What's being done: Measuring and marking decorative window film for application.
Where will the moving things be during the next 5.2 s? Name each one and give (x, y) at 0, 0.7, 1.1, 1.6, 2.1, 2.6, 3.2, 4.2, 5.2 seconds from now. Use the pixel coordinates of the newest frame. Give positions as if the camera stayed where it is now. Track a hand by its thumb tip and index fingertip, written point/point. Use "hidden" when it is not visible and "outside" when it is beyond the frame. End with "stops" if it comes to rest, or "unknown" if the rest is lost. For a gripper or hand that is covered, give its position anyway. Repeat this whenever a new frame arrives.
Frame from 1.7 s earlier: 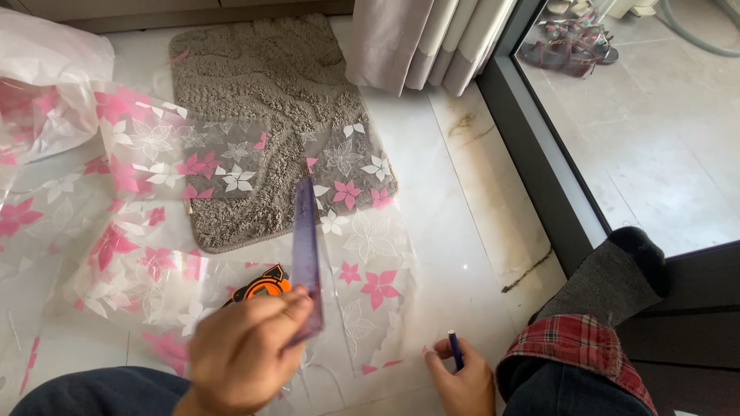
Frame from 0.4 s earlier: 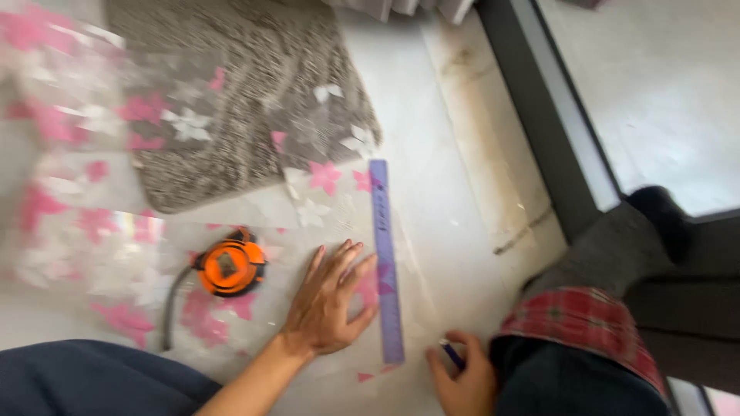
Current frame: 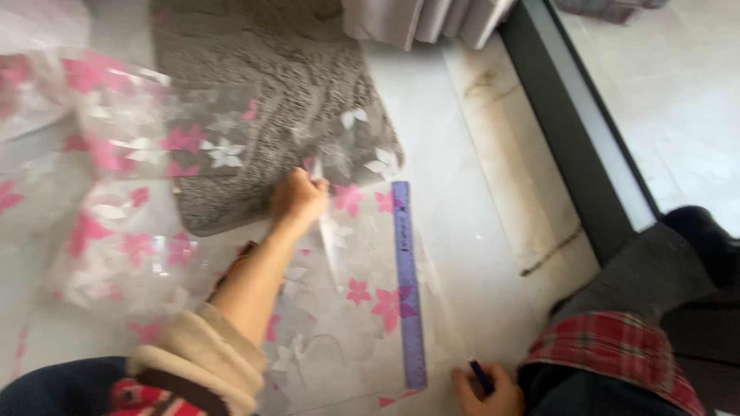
purple plastic ruler: (408, 284) (408, 284) (408, 284) (408, 276) (394, 281) stops
dark blue pen: (482, 378) (480, 368) (468, 367) (464, 373) (489, 395) (469, 358) (483, 360) stops
narrow strip of floral window film: (365, 252) (361, 242) (361, 246) (345, 253) stops
left hand: (324, 181)/(306, 180) (315, 162)/(306, 164) (316, 166)/(305, 164) (412, 316)/(413, 273) (423, 373)/(386, 281) (423, 383)/(382, 278) (419, 384)/(386, 279) (416, 392)/(389, 279) (417, 391)/(389, 281)
right hand: (459, 374)/(473, 378) (459, 362)/(466, 368) (446, 363)/(455, 372) (448, 368)/(458, 375) (466, 387)/(479, 382) (469, 337)/(451, 334) (454, 366)/(459, 356) (447, 363)/(452, 353) (448, 365)/(452, 355)

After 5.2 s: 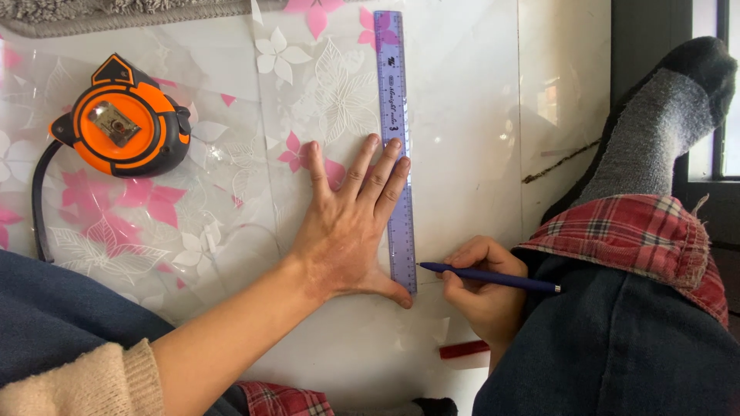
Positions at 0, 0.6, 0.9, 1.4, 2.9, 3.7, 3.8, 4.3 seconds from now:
right hand: (445, 274)/(457, 266) (442, 273)/(456, 267) (442, 275)/(457, 269) (442, 274)/(457, 268) (447, 280)/(459, 274) (436, 256)/(448, 254) (437, 264)/(450, 261) (434, 255)/(446, 251)

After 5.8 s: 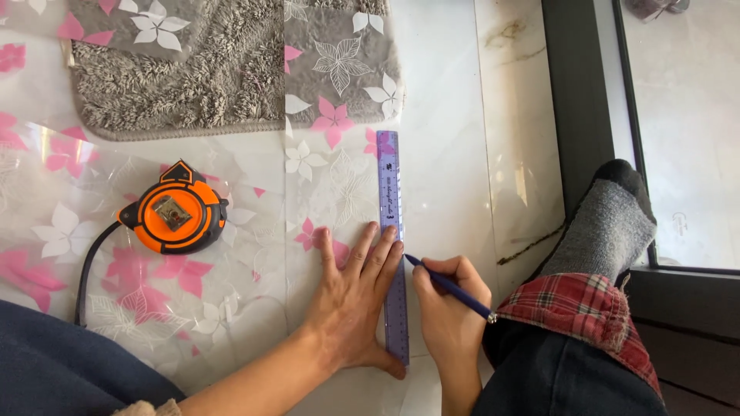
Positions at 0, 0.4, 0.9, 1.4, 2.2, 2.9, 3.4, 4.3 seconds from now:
dark blue pen: (450, 288) (449, 269) (453, 277) (449, 271) (452, 369) (448, 291) (433, 210) (436, 184)
left hand: (403, 381)/(398, 241) (402, 378)/(398, 242) (404, 376)/(403, 238) (406, 378)/(402, 239) (405, 372)/(401, 235) (401, 375)/(402, 237) (400, 375)/(397, 236) (401, 352)/(405, 233)
right hand: (418, 267)/(423, 268) (420, 248)/(425, 251) (423, 255)/(428, 256) (421, 246)/(427, 248) (424, 352)/(437, 350) (418, 268)/(426, 263) (412, 189)/(419, 189) (414, 163)/(418, 165)

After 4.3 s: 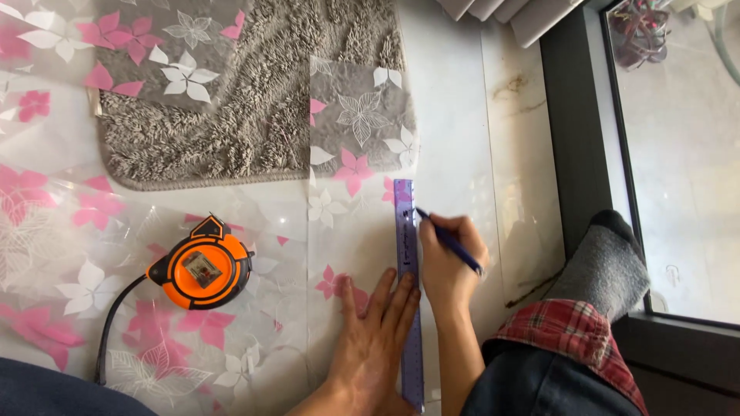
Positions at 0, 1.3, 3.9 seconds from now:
purple plastic ruler: (409, 291) (378, 220) (465, 265)
dark blue pen: (449, 240) outside outside
narrow strip of floral window film: (363, 243) (399, 240) (399, 338)
left hand: (415, 404)/(418, 286) (362, 332)/(352, 313) (454, 361)/(464, 244)
right hand: (428, 221)/(431, 221) outside/(407, 396) outside

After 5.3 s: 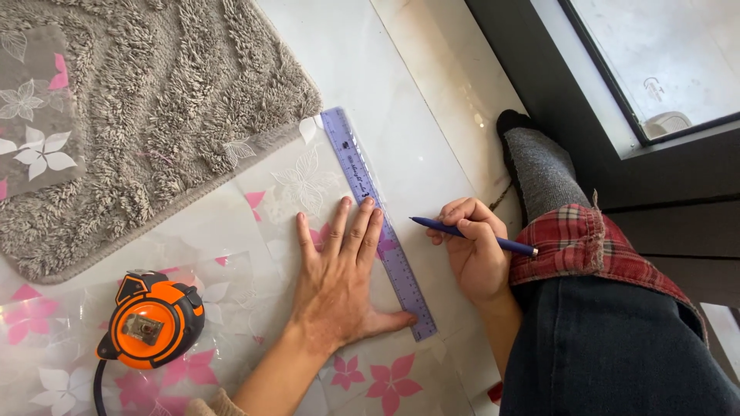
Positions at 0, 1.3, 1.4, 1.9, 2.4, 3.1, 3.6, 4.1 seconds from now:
dark blue pen: (474, 236) (469, 246) (467, 248) (465, 255) (457, 251) (441, 257) (432, 235) (411, 205)
right hand: (466, 223)/(453, 221) (436, 244)/(442, 241) (434, 247)/(441, 243) (431, 252)/(438, 249) (422, 239)/(430, 238) (414, 237)/(419, 231) (402, 215)/(406, 208) (389, 188)/(393, 183)

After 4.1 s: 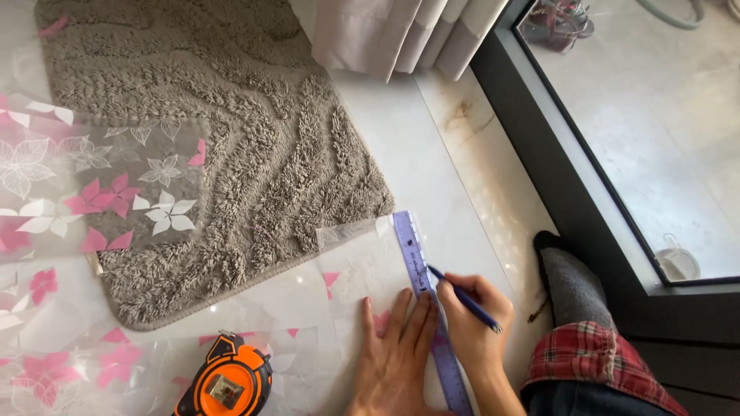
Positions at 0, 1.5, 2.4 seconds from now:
dark blue pen: (464, 298) (445, 245) (461, 280)
right hand: (445, 282)/(447, 277) (428, 230)/(430, 227) (446, 265)/(447, 259)

